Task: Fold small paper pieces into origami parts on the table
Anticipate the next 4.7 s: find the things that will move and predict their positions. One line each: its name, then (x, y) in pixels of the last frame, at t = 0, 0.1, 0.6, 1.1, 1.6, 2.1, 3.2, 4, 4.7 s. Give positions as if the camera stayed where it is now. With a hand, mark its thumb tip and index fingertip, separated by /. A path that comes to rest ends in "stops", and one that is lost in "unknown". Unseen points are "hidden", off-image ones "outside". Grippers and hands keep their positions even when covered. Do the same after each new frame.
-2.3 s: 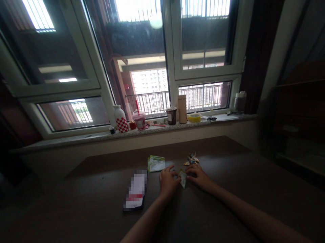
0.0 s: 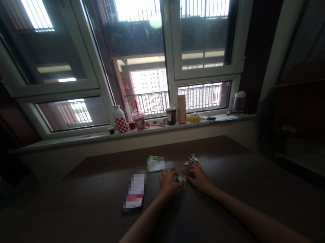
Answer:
left hand: (184, 182)/(180, 176) (184, 182)/(180, 177) (182, 177)/(180, 175) (181, 177)/(180, 176) (181, 177)/(180, 177) (179, 173)/(178, 174) (179, 174)/(179, 173) (177, 172)/(178, 172) (178, 175)/(179, 173)

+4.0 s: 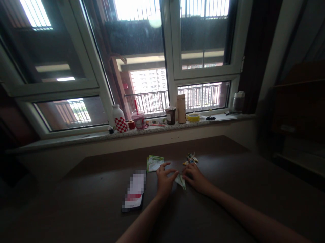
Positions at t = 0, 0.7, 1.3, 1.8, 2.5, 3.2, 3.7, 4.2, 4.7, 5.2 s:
small green and white folded paper: (181, 181) (184, 175) (183, 177) stops
left hand: (177, 172)/(177, 172) (177, 175)/(179, 172) (180, 176)/(180, 174) (180, 178)/(180, 177) stops
right hand: (183, 177)/(183, 177) (187, 172)/(186, 173) (186, 173)/(185, 174) (185, 175)/(184, 176) (185, 176)/(184, 177) (180, 179)/(185, 177) (180, 178)/(184, 177) (180, 180)/(185, 177) (182, 185)/(184, 177) (184, 189)/(185, 178)

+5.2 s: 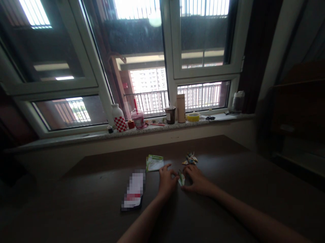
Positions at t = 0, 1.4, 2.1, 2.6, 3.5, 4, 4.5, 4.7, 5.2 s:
small green and white folded paper: (181, 178) (184, 180) (183, 180) (183, 181) (183, 184) (183, 184) (184, 184) (184, 184) (183, 178)
right hand: (183, 189)/(185, 178) (183, 170)/(183, 172) (182, 174)/(184, 176) (182, 174)/(184, 176) (182, 177)/(183, 179) (182, 177)/(183, 178) (182, 177)/(183, 179) (182, 178)/(183, 179) (185, 174)/(185, 174)

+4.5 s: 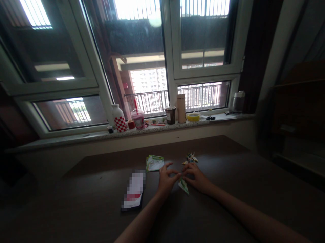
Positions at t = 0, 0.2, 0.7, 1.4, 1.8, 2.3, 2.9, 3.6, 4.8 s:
left hand: (180, 175)/(179, 174) (179, 174)/(179, 174) (179, 176)/(179, 173) (179, 176)/(180, 177) (180, 178)/(181, 177) (181, 178)/(181, 176) (180, 179)/(181, 177) (184, 183)/(181, 178) (183, 182)/(182, 177)
right hand: (182, 178)/(183, 179) (182, 178)/(183, 180) (185, 174)/(185, 175) (185, 176)/(186, 178) (184, 177)/(184, 176) (184, 177)/(183, 175) (185, 177)/(184, 176) (185, 181)/(183, 177) (187, 192)/(184, 176)

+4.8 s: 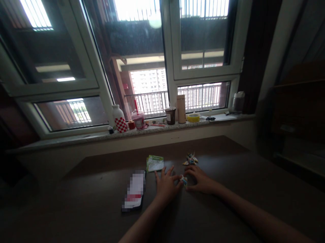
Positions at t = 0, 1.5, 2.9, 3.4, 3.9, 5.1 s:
right hand: (187, 192)/(184, 176) (186, 177)/(184, 176) (187, 187)/(184, 177) (188, 193)/(185, 177) (185, 183)/(185, 180) (184, 177)/(187, 179)

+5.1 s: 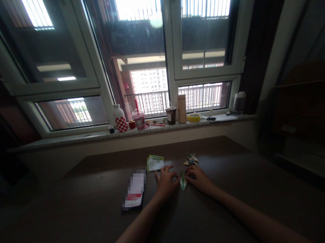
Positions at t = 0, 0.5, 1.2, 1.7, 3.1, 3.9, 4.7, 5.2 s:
right hand: (184, 177)/(187, 179) (186, 178)/(184, 176) (187, 181)/(183, 178) (186, 180)/(184, 178) (185, 182)/(181, 183) (185, 181)/(181, 180) (184, 180)/(179, 178) (183, 182)/(180, 181)

